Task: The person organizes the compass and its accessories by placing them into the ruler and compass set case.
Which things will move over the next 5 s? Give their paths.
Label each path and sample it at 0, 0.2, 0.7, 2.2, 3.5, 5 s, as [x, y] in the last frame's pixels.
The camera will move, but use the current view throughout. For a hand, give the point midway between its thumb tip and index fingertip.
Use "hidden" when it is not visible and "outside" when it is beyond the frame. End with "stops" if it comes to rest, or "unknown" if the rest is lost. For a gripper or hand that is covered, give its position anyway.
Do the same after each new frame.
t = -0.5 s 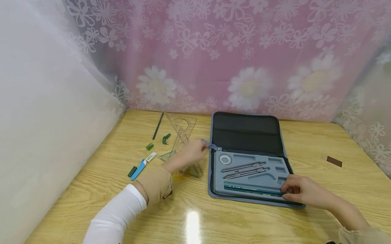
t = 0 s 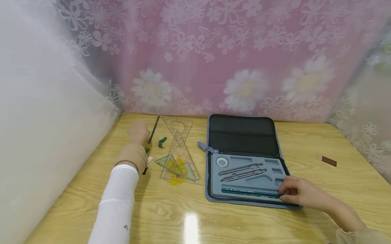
dark green pencil: [154, 129] [154, 128] [150, 128] [251, 190] stops
left hand: [151, 133] [154, 137] [148, 139] [218, 180] [230, 187] [230, 186]

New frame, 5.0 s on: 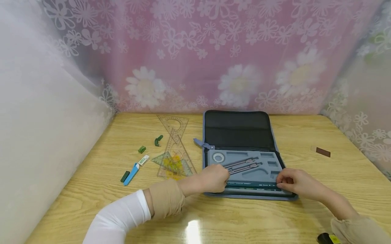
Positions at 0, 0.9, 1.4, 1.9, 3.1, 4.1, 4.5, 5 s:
green pencil sharpener: [142, 149] [142, 149] [142, 149] [142, 149] [142, 149] [141, 149] [145, 145] [157, 130]
left hand: [226, 181] [224, 181] [224, 191] [223, 195] [220, 177] [145, 150] [144, 147] [161, 131]

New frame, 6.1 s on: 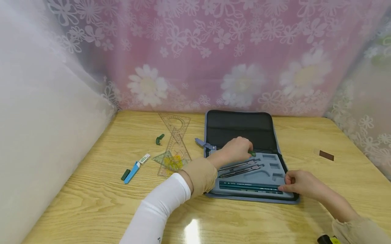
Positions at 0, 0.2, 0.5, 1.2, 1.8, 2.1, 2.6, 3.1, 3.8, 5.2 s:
green pencil sharpener: [253, 154] [265, 163] [274, 162] [274, 164] stops
green angled compass attachment: [158, 141] [158, 141] [158, 141] [158, 141] [158, 141] [158, 141] [158, 142] [158, 142] [170, 129] [268, 167]
left hand: [255, 154] [264, 163] [272, 163] [278, 165] [268, 159] [237, 144] [171, 132] [164, 142] [171, 134] [270, 170]

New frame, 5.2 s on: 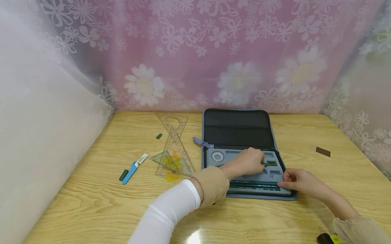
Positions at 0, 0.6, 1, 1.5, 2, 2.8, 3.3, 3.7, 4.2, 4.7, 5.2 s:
green angled compass attachment: [265, 165] [274, 169] [279, 173] hidden hidden [274, 173] stops
small green cap: [159, 136] [159, 136] [159, 136] [159, 136] [159, 136] [159, 136] [159, 136] [159, 136] [166, 132] [173, 127] [179, 123]
left hand: [267, 167] [274, 170] [277, 171] [277, 172] unknown

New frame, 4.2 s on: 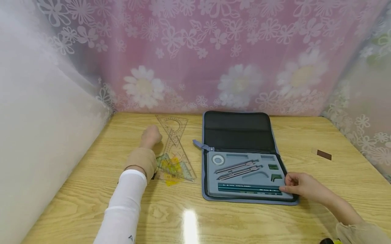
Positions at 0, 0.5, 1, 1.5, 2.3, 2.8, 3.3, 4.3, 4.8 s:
small green cap: [165, 134] [172, 130] [179, 126] [205, 131] [245, 151] hidden hidden [243, 157] [243, 157]
left hand: [162, 137] [163, 134] [182, 130] [208, 133] [246, 153] [247, 154] [247, 153] [193, 144] [135, 169]

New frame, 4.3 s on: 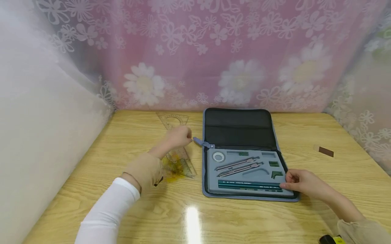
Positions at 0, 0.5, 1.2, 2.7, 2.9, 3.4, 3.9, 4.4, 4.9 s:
dark green lead case: [123, 176] [123, 176] [124, 177] [149, 140] [168, 134] [203, 134] [231, 142] [240, 151] [237, 152]
blue craft knife: [130, 174] [130, 174] [133, 174] [138, 172] stops
left hand: [194, 141] [136, 166] [134, 175] [155, 144] [172, 138] [208, 138] [235, 144] [244, 150] [238, 152]

